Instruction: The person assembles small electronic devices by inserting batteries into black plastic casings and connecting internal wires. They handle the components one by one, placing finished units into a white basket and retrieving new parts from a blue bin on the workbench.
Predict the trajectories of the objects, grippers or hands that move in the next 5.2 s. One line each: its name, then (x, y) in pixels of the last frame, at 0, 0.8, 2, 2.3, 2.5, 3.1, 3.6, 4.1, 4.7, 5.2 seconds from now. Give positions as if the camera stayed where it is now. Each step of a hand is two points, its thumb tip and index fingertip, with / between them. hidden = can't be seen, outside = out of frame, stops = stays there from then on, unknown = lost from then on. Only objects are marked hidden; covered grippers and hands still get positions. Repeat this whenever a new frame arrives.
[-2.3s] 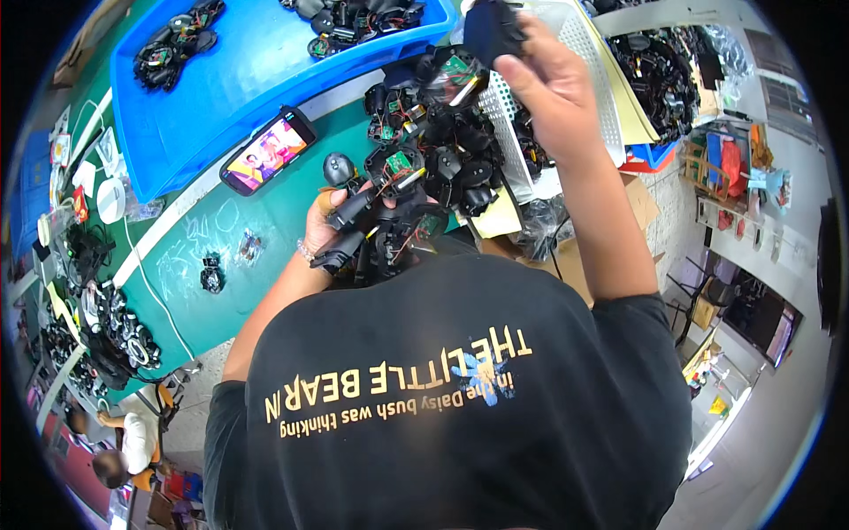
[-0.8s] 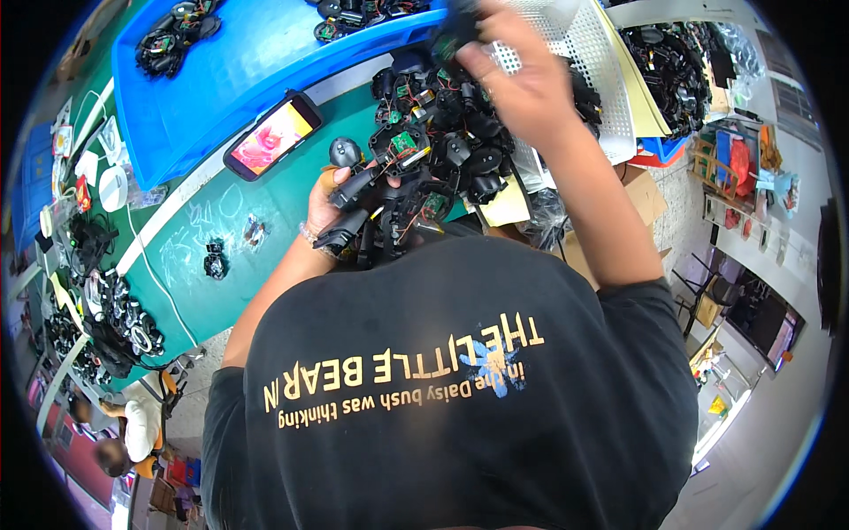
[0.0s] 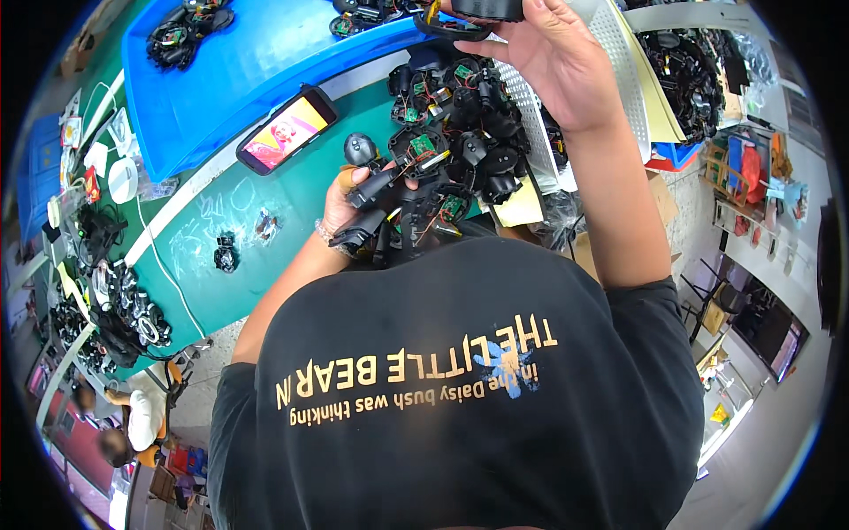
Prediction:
bunch of black wired casings: (395, 212) (400, 206) (383, 262) (398, 214) (393, 219) (405, 225) (388, 224) (368, 216) (352, 216) (316, 213)
black casing with circuit board: (467, 13) (523, 44) (461, 227) (449, 257) (444, 260) (434, 220) (426, 229) (458, 213) (453, 206) (448, 191)
left hand: (359, 168)/(397, 169) (365, 171)/(397, 170) (370, 175)/(424, 165) (380, 179)/(435, 169) (379, 183)/(437, 169) (357, 193)/(428, 172) (390, 188)/(409, 167) (336, 179)/(392, 172) (332, 186)/(365, 186) (283, 192)/(314, 183)
right hand: outside (558, 46)/outside (404, 286)/(369, 278) (442, 284)/(422, 273) (438, 282)/(420, 278) (490, 180)/(478, 138) (422, 201)/(421, 176) (480, 151)/(438, 166) (467, 150)/(434, 167) (464, 138)/(429, 159)

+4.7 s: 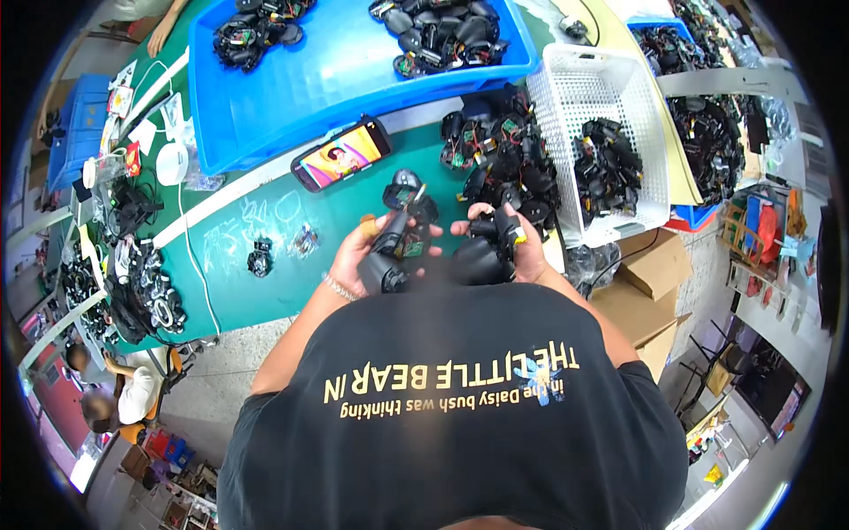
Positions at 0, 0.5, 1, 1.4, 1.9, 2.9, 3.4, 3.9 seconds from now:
bunch of black wired casings: (395, 245) (363, 237) (447, 14) (458, 34) (441, 43) stops
black casing with circuit board: (488, 249) (485, 235) (542, 63) (494, 40) (485, 42) (485, 42) hidden hidden
black casing with circuit board: hidden hidden hidden hidden hidden (568, 148) (506, 207) (487, 197)
black casing with battery: hidden hidden hidden hidden hidden (595, 129) (535, 167) (529, 183)
left hand: (383, 214)/(413, 220) (336, 212)/(367, 209) outside (463, 19)/(457, 13) (442, 24)/(427, 11) (523, 112)/(529, 115) (515, 165)/(525, 141) (497, 172)/(508, 145)
right hand: (507, 200)/(477, 212) (505, 189)/(472, 204) (580, 41)/(547, 37) (489, 36)/(499, 23) (535, 71)/(552, 49) (599, 130)/(585, 116) (534, 172)/(523, 147) (518, 204)/(513, 161)

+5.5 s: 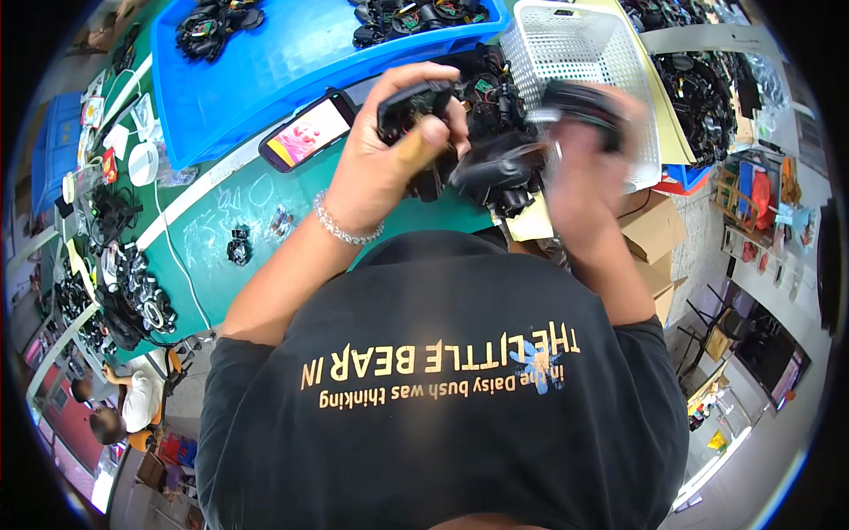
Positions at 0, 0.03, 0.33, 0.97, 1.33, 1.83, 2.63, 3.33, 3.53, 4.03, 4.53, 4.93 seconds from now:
black casing with circuit board: (418, 126) (413, 129) (360, 128) (367, 129) (371, 127) (375, 129) (371, 121) (370, 135) (393, 127) (428, 85) (298, 59) (363, 72)
black casing with battery: (557, 126) (611, 130) (655, 165) (683, 64) (575, 52) (535, 80) (522, 100) (500, 107) (514, 119) hidden hidden hidden
left hand: (449, 121)/(451, 73) (433, 110)/(443, 69) (345, 83)/(364, 63) (359, 88)/(372, 72) (365, 83)/(377, 72) (373, 86)/(382, 76) (317, 74)/(396, 56) (309, 83)/(437, 52) (325, 73)/(457, 46) (462, 101)/(436, 54) (331, 54)/(316, 41) (347, 12)/(373, 60)
right hand: (573, 136)/(575, 99) (618, 143)/(624, 95) (680, 157)/(725, 89) (681, 69)/outside (614, 34)/(568, 32) (603, 40)/(519, 53) (529, 101)/(529, 74) (523, 138)/(512, 106) (522, 131)/(523, 97) (430, 150)/(417, 93) (409, 137)/(403, 121) (443, 119)/(441, 106)

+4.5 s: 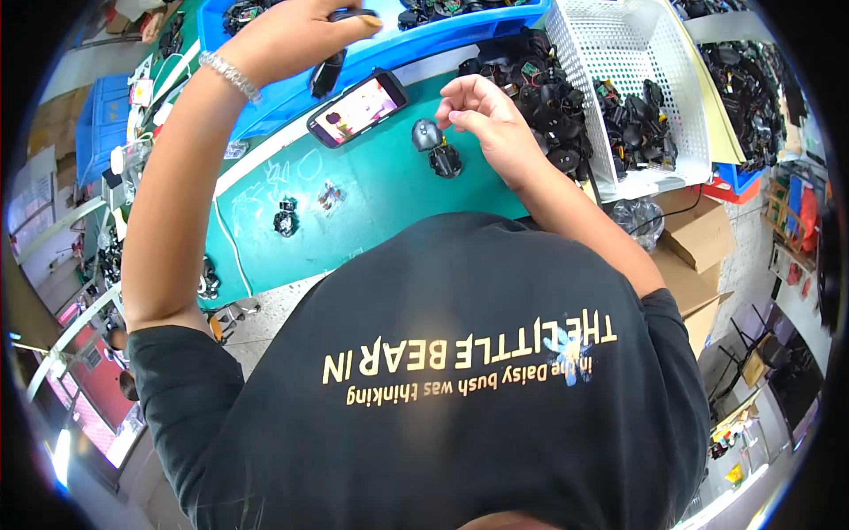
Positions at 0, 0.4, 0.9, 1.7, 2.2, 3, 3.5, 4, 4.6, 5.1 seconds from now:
black casing with circuit board: (338, 40) (397, 48) (417, 57) (473, 84) (469, 108) (496, 176) (492, 165) (447, 178) (444, 170) (508, 172)
black casing with circuit board: hidden hidden hidden hidden hidden (603, 87) (623, 89) (556, 122) (490, 117) (478, 212)
left hand: (369, 34)/(356, 24) outside/(407, 36) (422, 27)/(424, 27) (457, 41)/(476, 81) (457, 64)/(472, 83) (454, 121)/(521, 157) (461, 114)/(516, 151) (414, 133)/(466, 160) (408, 128)/(467, 143) (477, 119)/(530, 152)
right hand: (450, 114)/(444, 99) (481, 95)/(478, 82) (479, 108)/(495, 64) (454, 110)/(454, 51) (447, 136)/(453, 71) (597, 99)/(605, 87) (645, 71)/(611, 74) (562, 97)/(548, 108) (488, 141)/(476, 118) (652, 92)/(668, 85)

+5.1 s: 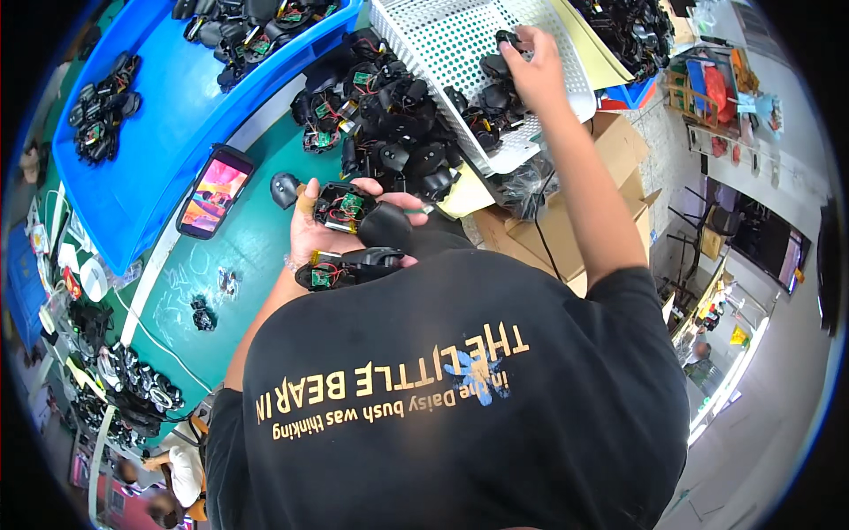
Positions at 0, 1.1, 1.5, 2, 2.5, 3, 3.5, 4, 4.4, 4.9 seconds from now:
black casing with circuit board: (358, 215) (313, 225) (318, 233) (331, 232) (348, 231) (343, 235) (324, 247) (317, 256) (320, 253) (338, 238)
black casing with circuit board: (345, 269) (314, 274) (319, 282) (297, 285) (298, 292) (294, 293) (278, 308) (275, 317) (274, 314) (287, 297)
black casing with battery: (508, 50) (367, 116) (328, 175) (327, 224) (327, 257) (319, 257) (301, 273) (297, 281) (298, 276) (312, 264)
black casing with circuit board: hidden hidden hidden (467, 120) (468, 110) (461, 75) (389, 123) (347, 101) (350, 63) (362, 80)
left hand: (309, 173)/(373, 183) (267, 201)/(323, 196) (272, 216)/(338, 200) (271, 215)/(302, 189) (260, 239)/(337, 219) (256, 237)/(331, 221) (239, 254)/(311, 230) (236, 259)/(305, 231) (240, 258)/(307, 231) (256, 247)/(322, 223)
right hand: (500, 45)/(518, 30) (390, 51)/(321, 94) (356, 117)/(296, 172) (313, 307)/(285, 271) (470, 118)/(466, 96) (488, 64)/(474, 55) (422, 120)/(394, 110) (381, 95)/(364, 88) (374, 60)/(371, 50) (475, 83)/(471, 56)

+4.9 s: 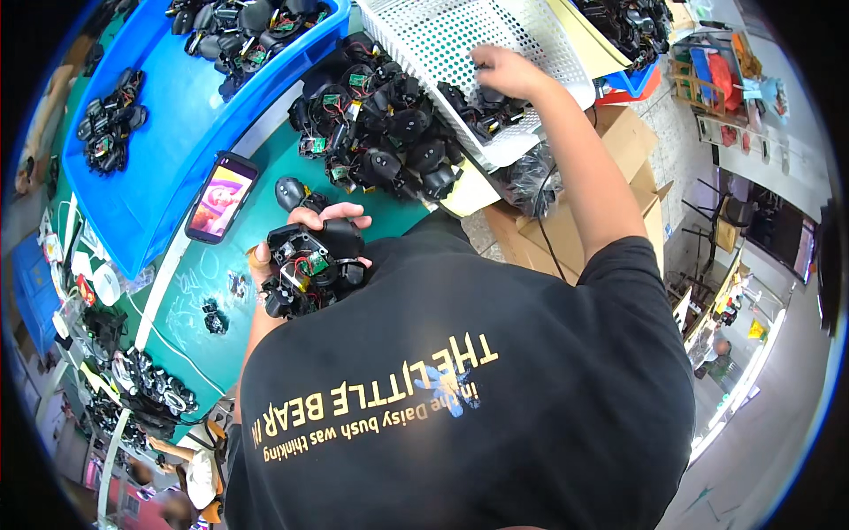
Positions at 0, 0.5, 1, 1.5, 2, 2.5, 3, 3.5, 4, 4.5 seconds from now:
black casing with circuit board: (334, 236) (340, 224) (337, 232) (331, 245) (319, 254) hidden hidden hidden hidden hidden
black casing with circuit board: (285, 294) (288, 282) (287, 290) (282, 305) (277, 313) hidden hidden hidden hidden hidden
black casing with battery: (309, 261) (313, 247) (310, 253) (306, 267) (299, 274) (306, 262) (315, 249) (296, 250) (282, 258) (282, 262)
black casing with battery: (491, 82) (457, 69) (472, 49) (453, 62) (355, 102) (290, 301) (350, 268) (331, 267) (318, 272) (317, 275)
small black casing with battery: hidden hidden hidden hidden hidden (461, 82) (486, 61) (446, 28) (402, 34) (362, 34)
left hand: (254, 246)/(318, 222) (259, 231)/(322, 211) (259, 236)/(323, 219) (254, 252)/(318, 232) (249, 261)/(310, 233) (255, 231)/(301, 198) (271, 233)/(341, 205) (252, 240)/(317, 209) (245, 250)/(304, 223) (245, 257)/(302, 228)
right hand: (472, 79)/(467, 53) (450, 82)/(449, 55) (457, 100)/outside (423, 116)/(436, 1) (493, 30)/(309, 53) (287, 299)/(279, 280) (481, 70)/(494, 38) (466, 29)/(452, 27) outside/(362, 1) (379, 34)/(378, 36)

